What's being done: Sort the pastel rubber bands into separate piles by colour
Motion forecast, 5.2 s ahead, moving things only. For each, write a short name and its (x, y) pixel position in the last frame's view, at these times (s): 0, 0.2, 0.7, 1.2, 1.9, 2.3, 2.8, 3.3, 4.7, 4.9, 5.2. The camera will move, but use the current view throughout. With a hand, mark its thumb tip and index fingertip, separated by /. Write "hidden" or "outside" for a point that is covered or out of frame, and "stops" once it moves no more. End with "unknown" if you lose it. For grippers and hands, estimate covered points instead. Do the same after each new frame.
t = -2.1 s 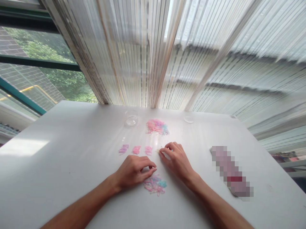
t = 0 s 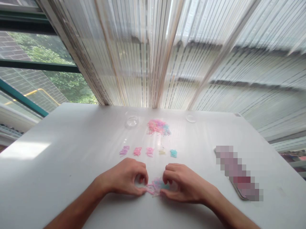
left hand: (142, 189)/(145, 188) (143, 186)/(144, 189) (143, 184)/(145, 186) (150, 186)/(149, 184) (149, 183)/(151, 185) (151, 183)/(153, 185) (153, 183)/(154, 184) (148, 191)/(151, 181) (150, 182)/(153, 184) (150, 182)/(154, 182) (152, 179)/(154, 180)
right hand: (164, 191)/(166, 188) (165, 196)/(167, 195) (167, 187)/(167, 191) (164, 184)/(164, 184) (161, 185)/(161, 183) (158, 186)/(161, 186) (158, 184)/(160, 185) (163, 179)/(164, 182) (163, 180)/(163, 182) (163, 182)/(161, 183) (160, 182)/(160, 183)

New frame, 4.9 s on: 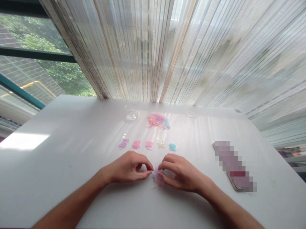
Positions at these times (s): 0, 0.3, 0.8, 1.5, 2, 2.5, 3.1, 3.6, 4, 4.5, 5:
pale yellow rubber band: hidden hidden (165, 157) (157, 161) (158, 162) (157, 161) (161, 145) (161, 146) hidden hidden hidden
left hand: (148, 173)/(152, 174) (151, 171)/(153, 172) (155, 172)/(158, 171) (152, 162)/(154, 162) (152, 162)/(154, 163) (151, 162)/(153, 163) (152, 163)/(154, 164) (152, 168)/(153, 169) (149, 177)/(154, 171) (141, 175)/(145, 172) (147, 191)/(149, 184)
right hand: (161, 173)/(159, 174) (158, 173)/(159, 174) (168, 156)/(167, 158) (162, 163)/(161, 165) (163, 162)/(162, 165) (163, 162)/(162, 165) (166, 145)/(164, 145) (168, 146)/(165, 146) (162, 174)/(160, 170) (160, 196)/(157, 172) (162, 185)/(158, 174)

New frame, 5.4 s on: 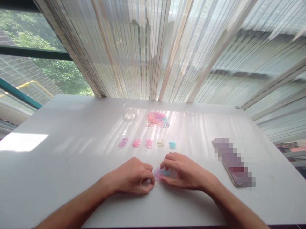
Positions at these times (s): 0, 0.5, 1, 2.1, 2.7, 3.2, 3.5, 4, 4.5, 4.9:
left hand: (146, 184)/(150, 189) (146, 172)/(150, 175) (150, 166)/(152, 168) (149, 168)/(154, 171) (151, 165)/(154, 165) (153, 163)/(156, 163) stops
right hand: (163, 179)/(162, 172) (162, 173)/(160, 171) (161, 170)/(160, 167) (163, 168)/(161, 171) (162, 167)/(161, 169) (161, 165)/(160, 168) (162, 163)/(161, 165) (159, 166)/(160, 167) (160, 164)/(160, 167) (162, 161)/(162, 164)

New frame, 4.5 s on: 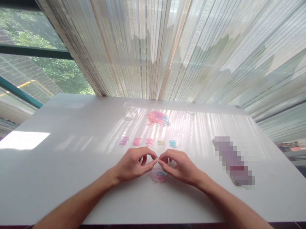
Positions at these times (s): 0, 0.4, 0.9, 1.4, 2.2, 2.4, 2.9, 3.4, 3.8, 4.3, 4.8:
pale yellow rubber band: (158, 159) (159, 158) (158, 158) (158, 158) (158, 158) (158, 157) (158, 157) (158, 157) (161, 150) (160, 143) (161, 143)
left hand: (154, 162)/(156, 161) (153, 160)/(154, 162) (152, 159)/(153, 161) (152, 159)/(154, 161) (152, 159)/(153, 160) (151, 158)/(153, 160) (152, 157)/(154, 159) (152, 157)/(155, 158) (152, 156)/(153, 157) (152, 157)/(152, 160) (147, 168)/(152, 168)
right hand: (160, 162)/(160, 165) (163, 159)/(162, 162) (163, 159)/(163, 163) (163, 159)/(162, 161) (163, 159)/(163, 161) (163, 158)/(163, 161) (162, 158)/(161, 158) (163, 158)/(162, 160) (166, 150)/(164, 151) (165, 142)/(163, 143) (164, 166)/(163, 167)

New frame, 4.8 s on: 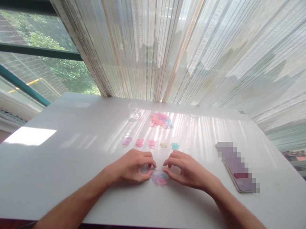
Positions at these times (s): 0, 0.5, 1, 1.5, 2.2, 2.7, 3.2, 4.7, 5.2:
left hand: (149, 169)/(154, 170) (147, 174)/(150, 173) (152, 179)/(154, 174) (155, 179)/(155, 178) (150, 176)/(151, 178) (150, 176)/(154, 178) (153, 173)/(155, 175) (153, 171)/(154, 171) (153, 169)/(155, 171)
right hand: (167, 169)/(165, 170) (161, 182)/(163, 176) (164, 176)/(165, 174) (164, 179)/(166, 177) (163, 179)/(165, 178) (160, 180)/(161, 178) (162, 176)/(163, 178) (164, 171)/(164, 174) (164, 171)/(164, 174)

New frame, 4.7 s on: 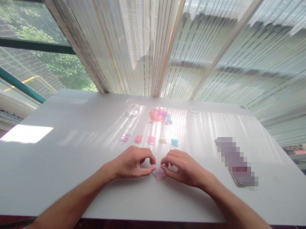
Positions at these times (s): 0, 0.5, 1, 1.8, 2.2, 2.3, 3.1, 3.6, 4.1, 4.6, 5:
lilac rubber band: hidden (159, 164) (159, 163) (159, 162) (159, 160) (158, 159) (158, 158) (159, 158) (135, 137) (131, 136) (125, 137)
left hand: (152, 167)/(153, 167) (152, 164)/(155, 167) (152, 164)/(154, 165) (152, 162)/(154, 164) (152, 160)/(153, 162) (152, 160)/(154, 162) (152, 159)/(155, 161) (153, 160)/(155, 161) (132, 138)/(132, 140) (127, 136)/(126, 138) (119, 134)/(118, 136)

